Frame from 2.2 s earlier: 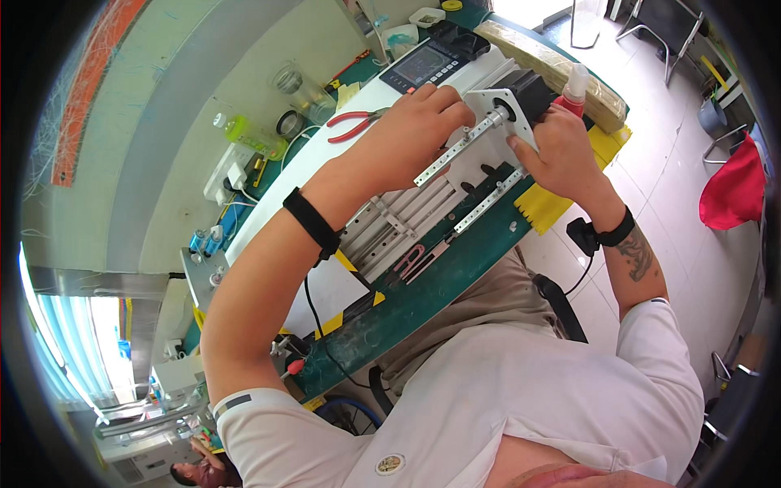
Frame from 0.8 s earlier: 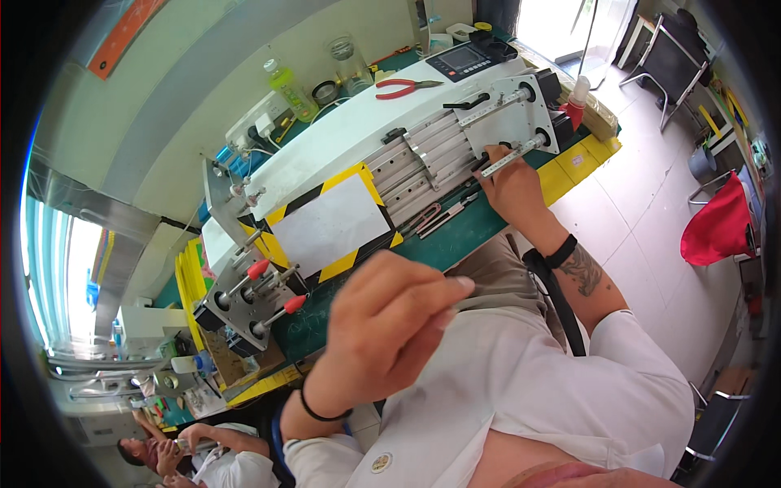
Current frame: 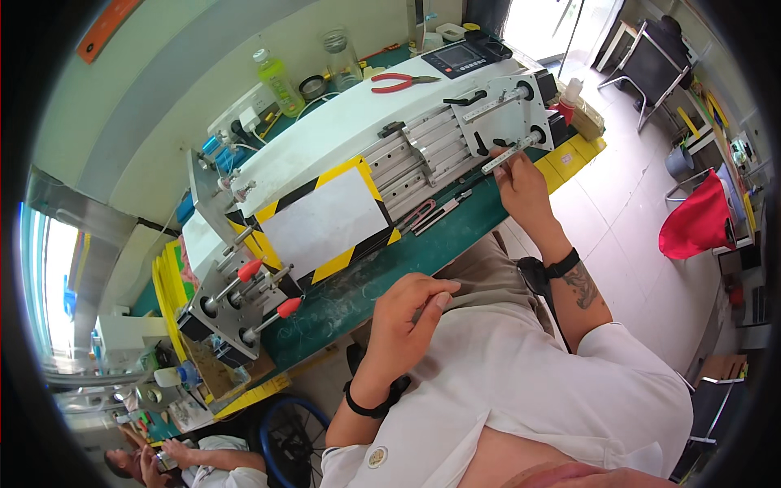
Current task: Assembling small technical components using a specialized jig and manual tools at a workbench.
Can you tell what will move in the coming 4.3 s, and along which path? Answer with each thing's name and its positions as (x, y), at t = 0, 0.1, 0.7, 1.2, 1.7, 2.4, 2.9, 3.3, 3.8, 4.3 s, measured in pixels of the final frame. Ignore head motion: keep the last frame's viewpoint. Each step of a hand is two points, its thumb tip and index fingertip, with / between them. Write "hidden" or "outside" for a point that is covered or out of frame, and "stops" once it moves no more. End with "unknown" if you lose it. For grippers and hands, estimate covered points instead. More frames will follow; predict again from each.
left hand: (440, 296)/(454, 286) (441, 297)/(455, 287) (436, 296)/(449, 285) (365, 298)/(372, 274) (260, 261)/(275, 245) (303, 299)/(303, 278) (287, 232)/(281, 228) (251, 275)/(250, 277) (269, 280)/(267, 283) (300, 305)/(305, 283)
right hand: (505, 169)/(507, 155) (503, 171)/(507, 158) (496, 153)/(503, 137) (510, 141)/(515, 140) (367, 279)/(330, 269) (334, 261)/(287, 248) (337, 252)/(282, 235) (327, 250)/(277, 231) (329, 264)/(294, 243) (374, 279)/(340, 278)

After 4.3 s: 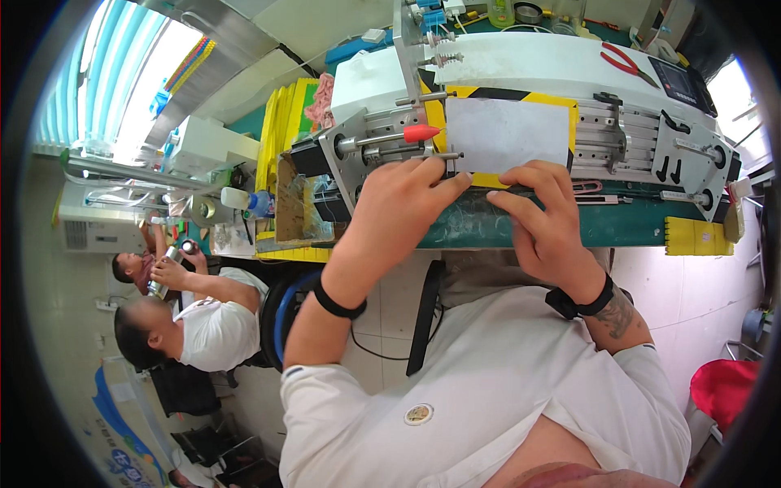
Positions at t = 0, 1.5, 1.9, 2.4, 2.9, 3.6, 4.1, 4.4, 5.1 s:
small white glue bottle with teal nozzle: hidden hidden hidden hidden hidden hidden (750, 241) (608, 236) (591, 226)
left hand: (436, 198)/(455, 180) (422, 205)/(422, 207) (456, 214)/(465, 236) (527, 264)/(529, 269) (517, 240)/(524, 243) (503, 239)/(509, 233) (510, 242)/(509, 246) (511, 238)/(510, 243) (525, 274)/(534, 267)
right hand: (522, 218)/(499, 197) (512, 210)/(471, 179) (518, 223)/(495, 203) (588, 272)/(579, 261) (597, 261)/(583, 252) (725, 228)/(730, 214) (748, 237)/(752, 222) (607, 245)/(605, 225) (591, 232)/(585, 214)

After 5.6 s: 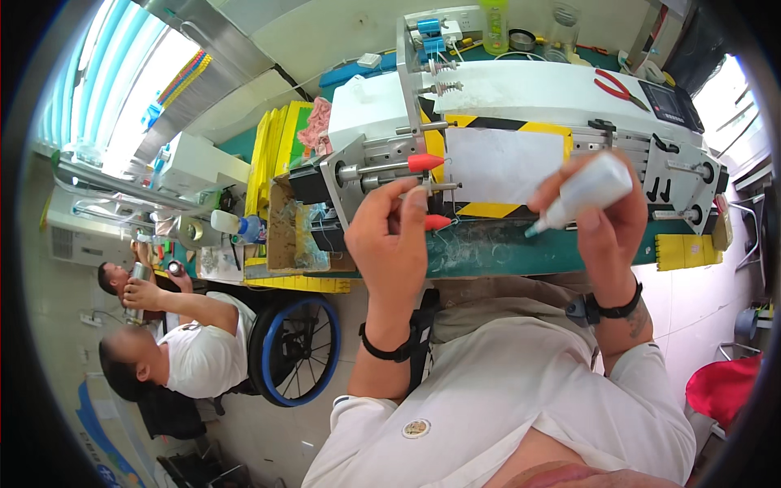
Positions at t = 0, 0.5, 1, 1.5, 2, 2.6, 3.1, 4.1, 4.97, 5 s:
small white glue bottle with teal nozzle: (588, 190) (523, 104) (523, 107) (524, 112) (521, 114) (542, 120) (627, 200) (524, 274) (450, 325) (441, 326)
left hand: (415, 194)/(413, 190) (424, 193)/(418, 185) (421, 189)/(417, 186) (466, 217)/(465, 211) (463, 216)/(465, 210) (465, 219)/(463, 217) (530, 235)/(529, 234) (532, 288)/(531, 256) (462, 334)/(442, 295) (453, 333)/(430, 299)
right hand: (579, 208)/(564, 164) (519, 104)/(510, 96) (526, 106)/(512, 98) (529, 109)/(511, 100) (526, 111)/(514, 105) (545, 124)/(533, 110) (640, 217)/(609, 170) (604, 246)/(602, 225) (465, 345)/(440, 319) (451, 346)/(427, 320)

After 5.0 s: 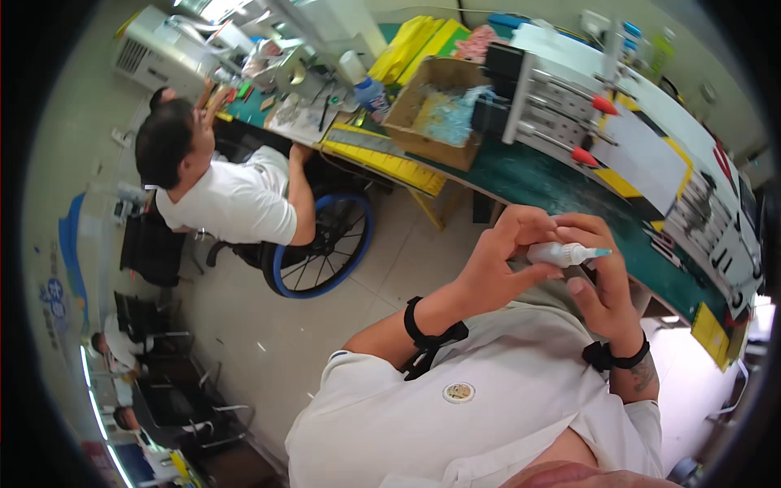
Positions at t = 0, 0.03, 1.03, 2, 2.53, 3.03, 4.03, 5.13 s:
small white glue bottle with teal nozzle: (559, 254) (551, 250) (522, 220) (507, 221) (516, 198) (522, 204) (542, 203) (718, 178)
yellow lighter: hidden hidden hidden hidden (424, 184) (448, 191) (345, 129) hidden
left hand: (554, 274)/(563, 222) (548, 269)/(549, 221) (359, 119)/(359, 115) (366, 109)/(359, 101) (428, 178)/(433, 183) (436, 176)/(465, 185) (361, 130)/(356, 124) (545, 165)/(555, 154)
right hand: (569, 276)/(563, 237) (557, 272)/(550, 233) (519, 235)/(516, 205) (505, 238)/(498, 210) (519, 209)/(519, 177) (525, 212)/(523, 183) (542, 213)/(549, 186) (731, 182)/(717, 158)

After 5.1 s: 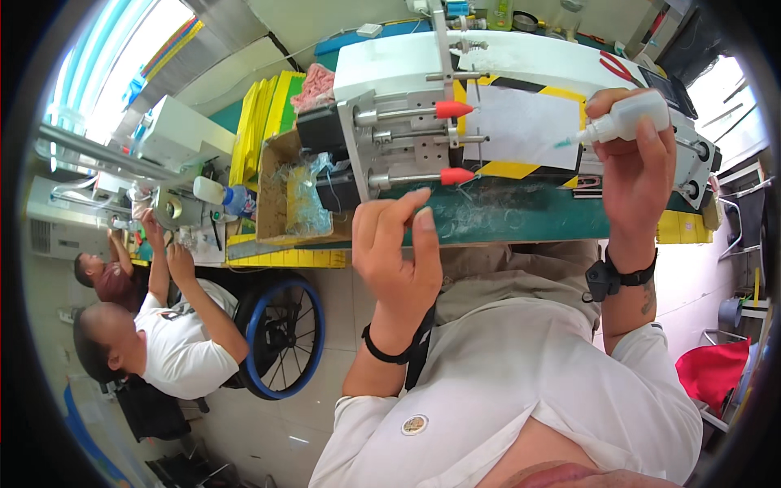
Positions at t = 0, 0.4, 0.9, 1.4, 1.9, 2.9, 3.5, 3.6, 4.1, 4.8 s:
small white glue bottle with teal nozzle: (628, 118) (592, 64) (588, 70) (562, 66) (550, 72) (560, 78) (549, 138) (541, 140) (540, 138) (553, 139)
left hand: (419, 211)/(424, 195) (486, 109)/(478, 86) (494, 104)/(481, 97) (473, 145)/(470, 144) (473, 158)/(472, 152) (474, 157)/(473, 150) (455, 208)/(454, 204) (454, 204)/(456, 202) (478, 232)/(485, 226) (475, 233)/(481, 229)
right hand: (648, 117)/(619, 94) (601, 64)/(585, 43) (595, 69)/(579, 50) (570, 61)/(557, 57) (557, 64)/(547, 65) (566, 72)/(558, 70) (552, 142)/(546, 127) (542, 138)/(537, 129) (542, 136)/(536, 128) (555, 136)/(547, 129)

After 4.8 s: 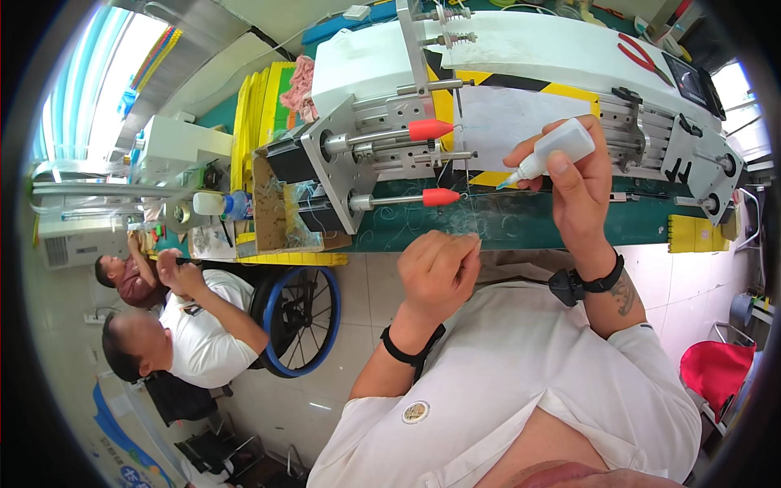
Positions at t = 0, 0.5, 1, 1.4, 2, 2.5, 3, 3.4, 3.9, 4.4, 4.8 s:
small white glue bottle with teal nozzle: (555, 150) (643, 185) (756, 194) (742, 192) stops
slim silver utility knife: (620, 196) (620, 196) (620, 196) (620, 196) (646, 261) (544, 123) (539, 122) (563, 145) (513, 245) (525, 240) (538, 250)
pink-handled thread snips: hidden hidden (595, 183) (595, 183) (595, 183) (595, 183) (595, 183) (595, 183) (595, 183) (588, 207) (558, 248)
left hand: (469, 241)/(473, 241) (488, 254)/(485, 255) (551, 237)/(557, 226) (580, 209)/(578, 196) (545, 233)/(542, 215) (472, 169)/(470, 173) (473, 172)/(473, 170) (477, 179)/(475, 184) (514, 251)/(526, 249) (529, 244)/(540, 245) (542, 256)/(545, 258)
right hand: (556, 151)/(551, 135) (660, 189)/(648, 158) (752, 189)/(754, 185) (670, 246)/(673, 237) (614, 245)/(613, 229) (490, 131)/(495, 130) (486, 130)/(489, 128) (513, 150)/(515, 142) (578, 239)/(577, 212) (589, 211)/(592, 202) (564, 253)/(562, 260)

